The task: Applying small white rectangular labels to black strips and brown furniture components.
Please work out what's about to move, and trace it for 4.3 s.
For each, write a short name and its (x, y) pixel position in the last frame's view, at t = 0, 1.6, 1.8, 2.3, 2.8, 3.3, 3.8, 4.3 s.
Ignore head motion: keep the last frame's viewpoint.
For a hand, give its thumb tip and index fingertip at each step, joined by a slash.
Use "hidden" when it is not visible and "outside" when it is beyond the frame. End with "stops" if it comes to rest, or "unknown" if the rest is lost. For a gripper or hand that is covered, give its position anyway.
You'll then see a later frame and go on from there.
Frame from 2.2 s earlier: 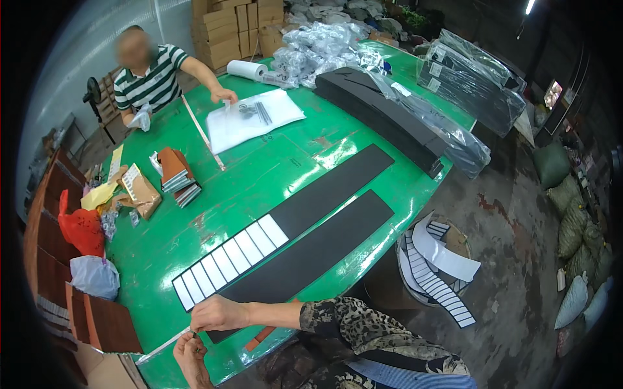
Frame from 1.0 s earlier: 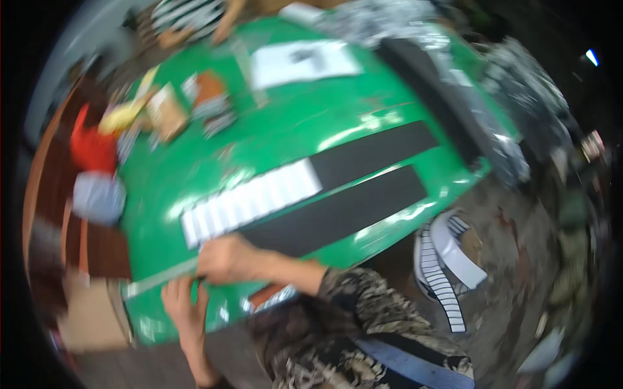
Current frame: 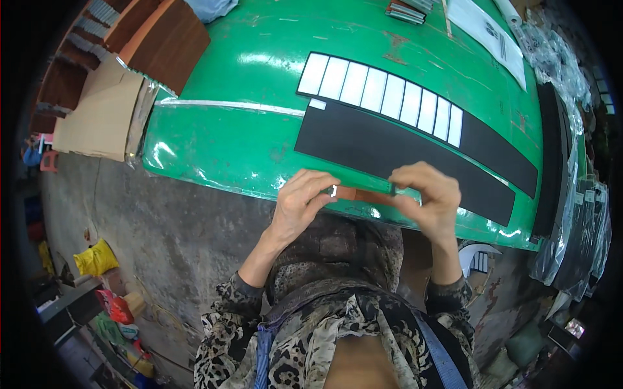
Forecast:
brown wood-grain panel: (368, 196) hidden hidden (368, 196) (377, 196) (377, 197) (402, 207) (418, 211)
small black adhesive pad: (393, 189) (348, 196) (348, 196) (350, 195) (348, 195) (346, 196) (364, 200) (387, 208)
right hand: (392, 194)/(394, 175) (359, 208)/(357, 192) (360, 207)/(356, 190) (357, 210)/(358, 185) (357, 203)/(357, 189) (378, 144)/(371, 128) (456, 147)/(455, 141) (460, 158)/(465, 142)

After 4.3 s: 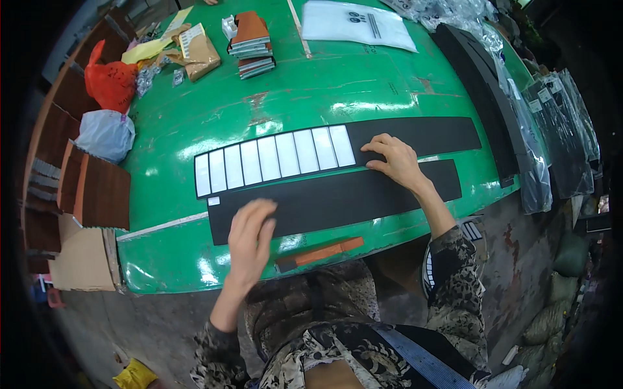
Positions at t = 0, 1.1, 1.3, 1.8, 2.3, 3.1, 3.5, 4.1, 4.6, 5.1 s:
small black adhesive pad: hidden hidden hidden (350, 128) (368, 153) (356, 248) (347, 295) (350, 307) (359, 243) (354, 245)
left hand: (272, 223)/(270, 203) (336, 124)/(336, 126) (344, 122)/(345, 124) (332, 124)/(334, 125) (349, 154)/(345, 149) (322, 267)/(320, 264) (325, 303)/(333, 302) (334, 322)/(342, 314) (341, 279)/(333, 253) (339, 276)/(338, 247)
right hand: (369, 166)/(365, 149) (352, 126)/(352, 128) (349, 123)/(355, 130) (359, 126)/(359, 122) (371, 159)/(378, 151) (373, 265)/(367, 237) (353, 298)/(343, 287) (359, 308)/(352, 299) (367, 247)/(363, 236) (365, 246)/(359, 237)

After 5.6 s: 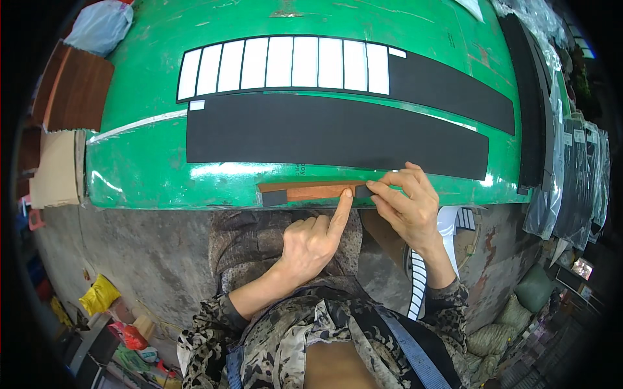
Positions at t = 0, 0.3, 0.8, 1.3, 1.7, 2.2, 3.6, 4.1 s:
brown wood-grain panel: (314, 191) (313, 191) (315, 182) (310, 188) (315, 180) (317, 187) (313, 179) outside
small black adhesive pad: (273, 197) (272, 198) (266, 176) (262, 190) (266, 179) (280, 189) hidden hidden
small black adhesive pad: (363, 192) (362, 193) (361, 177) (357, 178) (353, 180) hidden hidden hidden
right hand: (375, 198)/(373, 185) (372, 198)/(372, 185) (366, 199)/(376, 169) (364, 191)/(366, 177) (359, 191)/(367, 173) (324, 195)/(339, 148) (343, 208)/(353, 169) outside

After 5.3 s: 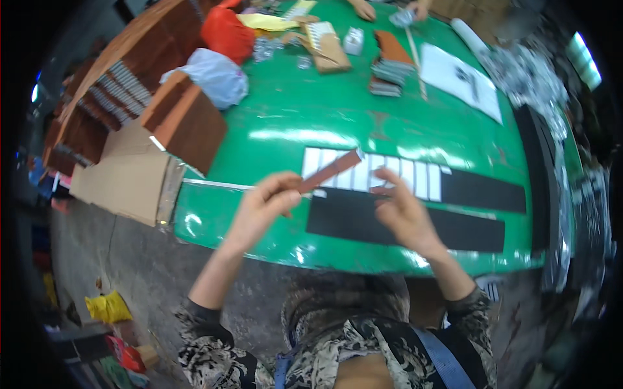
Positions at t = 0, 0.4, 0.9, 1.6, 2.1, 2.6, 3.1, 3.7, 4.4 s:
brown wood-grain panel: (328, 172) (387, 245) (374, 261) (351, 247) (352, 245) (353, 247) (348, 256) stops
small black adhesive pad: hidden hidden hidden hidden (340, 191) (368, 213) (357, 257) (349, 263) (341, 261)
left hand: (295, 194)/(299, 179) (355, 276)/(349, 253) (341, 262)/(344, 251) (324, 251)/(323, 235) (321, 249)/(318, 232) (323, 254)/(319, 239) (326, 264)/(324, 250) (331, 265)/(328, 251) (333, 268)/(330, 254)
right hand: (376, 208)/(381, 169) (388, 267)/(393, 248) (382, 269)/(377, 250) (324, 214)/(325, 193) (326, 205)/(338, 190) (356, 221)/(368, 209) (351, 264)/(356, 250) (349, 276)/(352, 259) (342, 271)/(341, 256)

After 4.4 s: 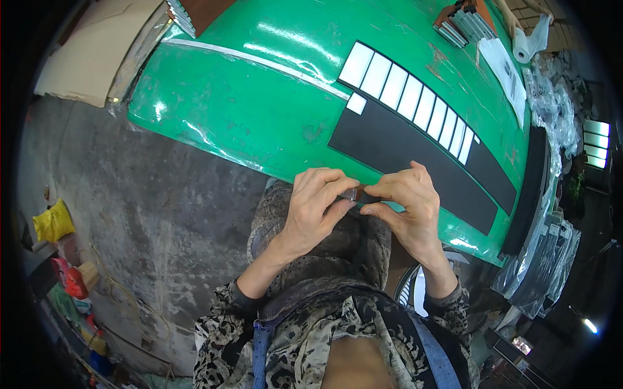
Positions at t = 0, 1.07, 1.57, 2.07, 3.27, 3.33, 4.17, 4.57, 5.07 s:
small black adhesive pad: (368, 197) (366, 196) (366, 195) (365, 196) (356, 188) (356, 188) (366, 192) (361, 192) (360, 192)
right hand: (364, 211)/(371, 190) (358, 209)/(369, 190) (359, 207)/(369, 188) (357, 206)/(367, 189) (357, 198)/(368, 180) (358, 199)/(369, 181) (371, 200)/(379, 189) (366, 201)/(371, 187) unknown

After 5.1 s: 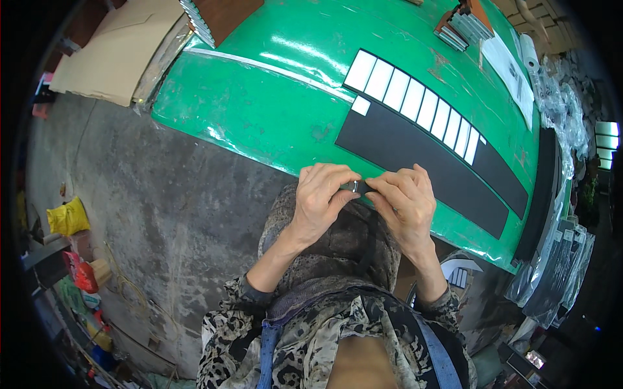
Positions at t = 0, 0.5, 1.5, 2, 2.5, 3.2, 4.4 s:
left hand: (352, 194)/(354, 175) (354, 193)/(356, 176) (331, 182)/(330, 176) (325, 171)/(317, 162) (325, 177)/(319, 168) (324, 179)/(324, 179) (350, 182)/(344, 172)

